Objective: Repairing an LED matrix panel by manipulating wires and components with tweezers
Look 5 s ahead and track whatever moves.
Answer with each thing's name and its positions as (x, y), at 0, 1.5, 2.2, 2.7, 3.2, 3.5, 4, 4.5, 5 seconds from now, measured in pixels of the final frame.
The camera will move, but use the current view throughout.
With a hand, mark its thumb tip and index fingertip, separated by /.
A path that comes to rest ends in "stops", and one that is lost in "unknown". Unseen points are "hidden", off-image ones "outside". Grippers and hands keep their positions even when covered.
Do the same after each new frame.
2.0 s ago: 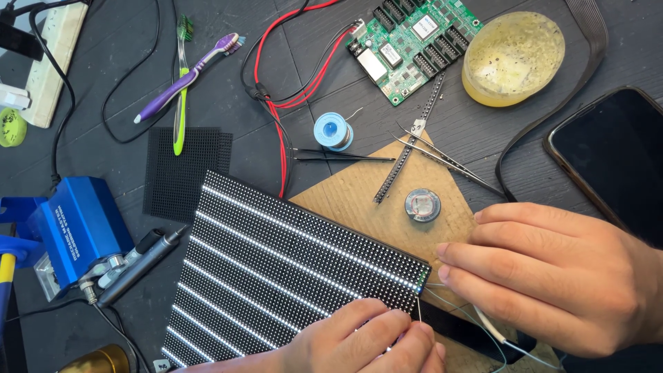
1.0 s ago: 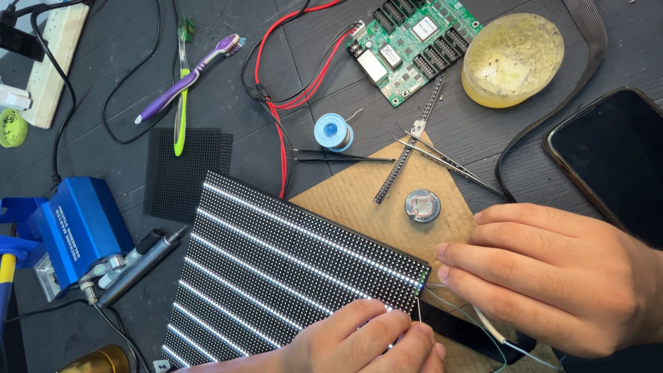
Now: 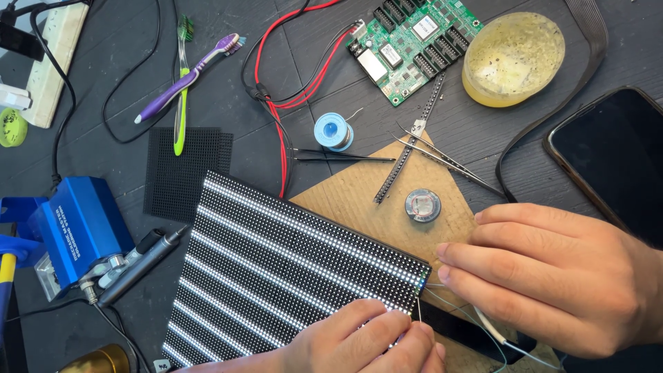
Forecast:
thin pale-blue test lead with cream-sleeved probes: (485, 325) outside outside (494, 352) (494, 347) stops
left hand: (440, 349)/(431, 336) outside outside outside outside outside outside outside outside
right hand: (498, 314)/(448, 278) (491, 371)/(475, 340) (475, 356)/(471, 316) (471, 332)/(470, 297) (471, 331)/(468, 291) (469, 330)/(470, 292) (468, 327)/(475, 292) (470, 323)/(476, 290) (470, 322)/(476, 290)

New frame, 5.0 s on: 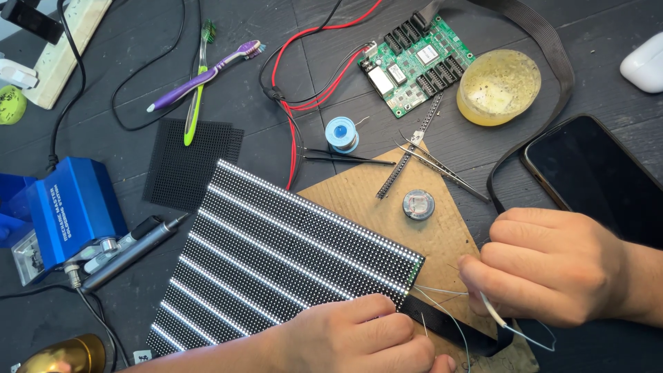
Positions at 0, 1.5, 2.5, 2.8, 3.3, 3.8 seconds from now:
thin pale-blue test lead with cream-sleeved probes: (489, 309) (489, 307) (489, 306) (489, 307) (560, 326) outside
left hand: (451, 357)/(407, 355) (449, 349)/(410, 354) (451, 349)/(408, 354) (450, 348)/(407, 358) outside outside
right hand: (468, 292)/(472, 268) (467, 292)/(471, 264) (470, 292)/(469, 264) (469, 292)/(470, 264) (506, 241)/(515, 216) outside

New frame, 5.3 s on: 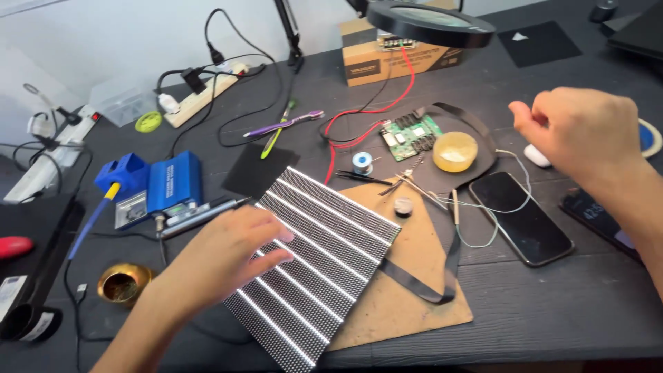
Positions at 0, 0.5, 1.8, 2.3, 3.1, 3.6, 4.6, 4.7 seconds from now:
left hand: (290, 259)/(288, 244) (370, 169)/(390, 166) (398, 151)/(407, 150) (398, 152)/(405, 151) (386, 186)/(391, 174) (350, 279)/(364, 208) (339, 223)/(363, 209) (342, 226)/(364, 209)
right hand: (523, 102)/(554, 130) (447, 175)/(479, 185) (455, 170)/(487, 180) (453, 171)/(487, 181) (444, 186)/(477, 193) (405, 247)/(400, 230) (406, 232)/(391, 217) (406, 233)/(393, 218)

